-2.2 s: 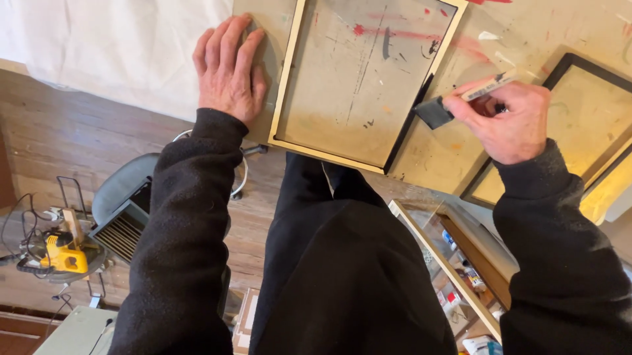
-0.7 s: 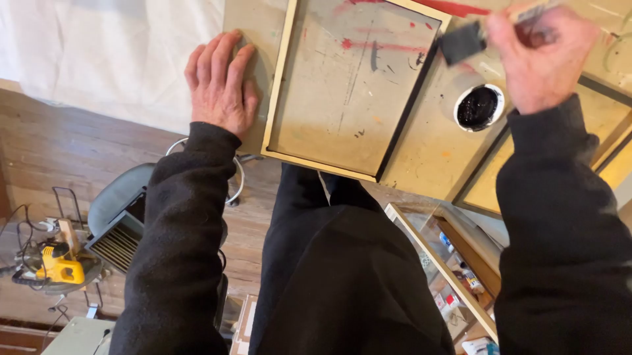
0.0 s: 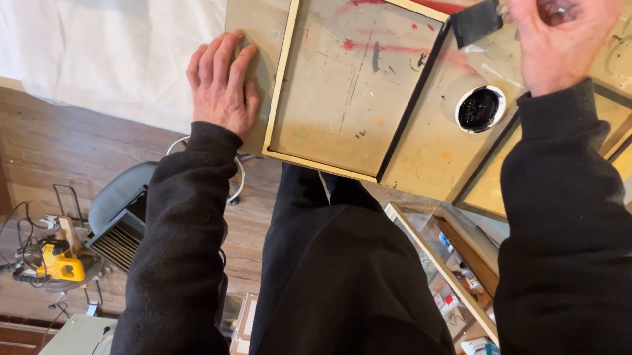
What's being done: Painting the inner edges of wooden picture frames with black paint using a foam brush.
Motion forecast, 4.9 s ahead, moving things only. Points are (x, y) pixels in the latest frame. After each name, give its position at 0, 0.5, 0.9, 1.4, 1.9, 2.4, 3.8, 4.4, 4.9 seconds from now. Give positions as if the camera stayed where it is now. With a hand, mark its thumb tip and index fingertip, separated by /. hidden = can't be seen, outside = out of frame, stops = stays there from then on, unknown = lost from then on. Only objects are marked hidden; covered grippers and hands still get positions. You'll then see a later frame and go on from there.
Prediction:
black foam brush with wooden handle: (504, 12) (501, 9) (517, 0) (472, 54) (474, 49) (468, 64) (409, 209) (500, 154) (521, 111)
right hand: (523, 14)/(515, 20) (517, 0)/(513, 9) (536, 5)/(542, 10) (465, 54)/(476, 44) (463, 59)/(471, 48) (452, 73)/(463, 66) (398, 211)/(403, 197) (504, 154)/(507, 162) (520, 106)/(515, 109)

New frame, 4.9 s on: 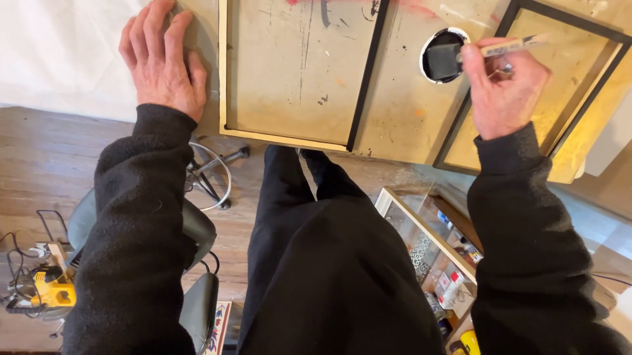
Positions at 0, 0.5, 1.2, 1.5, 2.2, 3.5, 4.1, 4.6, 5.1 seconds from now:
black foam brush with wooden handle: (479, 53) (477, 52) (490, 63) (495, 52) (513, 49) (324, 183) (315, 183) (310, 187) (320, 183)
left hand: (184, 66)/(183, 22) (184, 66)/(184, 21) (317, 79)/(294, 19) (442, 100)/(431, 10) (429, 105)/(423, 19) (171, 85)/(181, 61) stops
right hand: (476, 49)/(473, 53) (468, 55)/(470, 60) (480, 62)/(480, 67) (482, 52)/(483, 60) (513, 45)/(512, 48) (317, 176)/(329, 174) (314, 173)/(326, 170) (297, 178)/(308, 171) (310, 175)/(321, 170)

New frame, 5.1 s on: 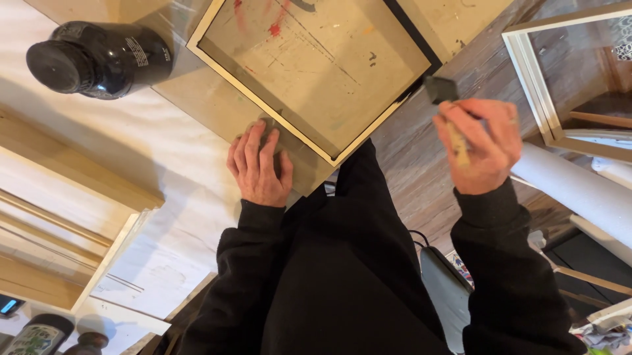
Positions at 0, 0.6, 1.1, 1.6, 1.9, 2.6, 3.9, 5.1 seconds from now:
black foam brush with wooden handle: (450, 119) (382, 173) (373, 188) (381, 184) (380, 180) (382, 177) (426, 143) (408, 157)
right hand: (434, 121)/(441, 108) (383, 169)/(384, 158) (370, 184)/(369, 175) (366, 191)/(371, 184) (368, 178)/(382, 171) (369, 178)/(382, 173) (410, 141)/(426, 140) (389, 161)/(403, 155)

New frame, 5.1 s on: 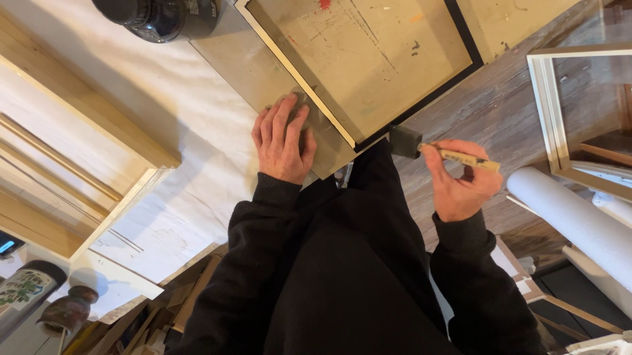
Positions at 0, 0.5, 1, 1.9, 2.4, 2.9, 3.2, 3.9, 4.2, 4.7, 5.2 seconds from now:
black foam brush with wooden handle: (438, 151) (484, 122) (521, 105) outside outside outside outside outside outside outside outside
right hand: (417, 153)/(434, 148) (470, 120)/(485, 115) (508, 101)/(524, 97) outside outside outside outside outside outside outside outside

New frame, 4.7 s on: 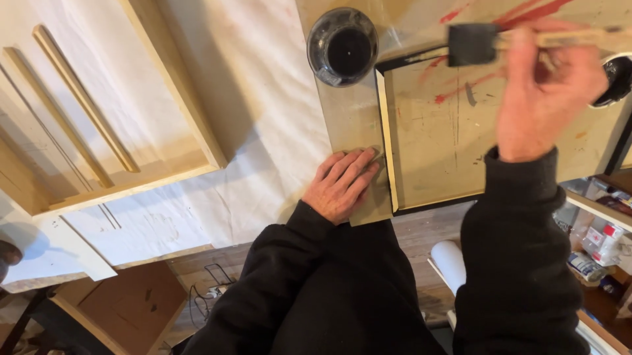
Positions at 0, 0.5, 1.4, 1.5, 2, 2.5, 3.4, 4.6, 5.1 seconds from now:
black foam brush with wooden handle: (518, 41) (479, 36) (524, 23) (554, 16) (563, 14) (567, 14) (570, 18) (605, 22) (589, 102)
right hand: (518, 31)/(523, 32) (469, 33)/(475, 29) (516, 28)/(516, 20) (547, 28)/(555, 20) (572, 21)/(576, 20) (586, 13)/(588, 10) (603, 19)/(618, 6) (631, 42)/(628, 44) (575, 106)/(584, 98)

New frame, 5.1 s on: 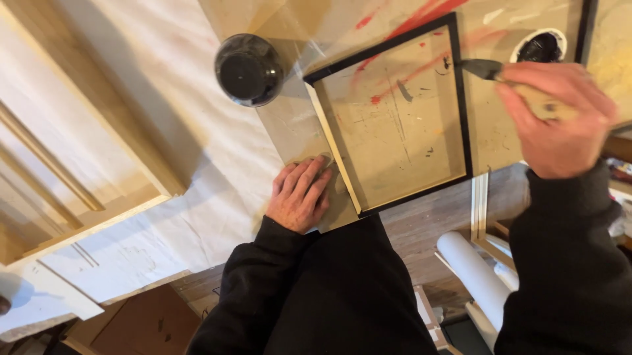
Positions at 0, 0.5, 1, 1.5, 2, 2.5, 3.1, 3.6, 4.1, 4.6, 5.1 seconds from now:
black foam brush with wooden handle: (513, 79) (465, 41) (432, 60) (374, 88) (351, 99) (333, 113) (330, 125) outside (623, 64) outside outside
left hand: (321, 190)/(327, 169) (323, 190)/(327, 168) (322, 189)/(327, 166) (323, 187)/(325, 166) (324, 188)/(325, 167) (324, 188)/(325, 167) (326, 190)/(327, 166) (341, 193)/(345, 167) (394, 177)/(396, 157) (556, 99)/(578, 18) (538, 87)/(571, 14)
right hand: (503, 84)/(507, 76) (461, 50)/(461, 39) (421, 72)/(424, 56) (360, 99)/(359, 85) (340, 104)/(342, 93) (332, 115)/(331, 99) (328, 131)/(325, 116) outside (625, 65)/outside (627, 61)/outside (620, 63)/outside

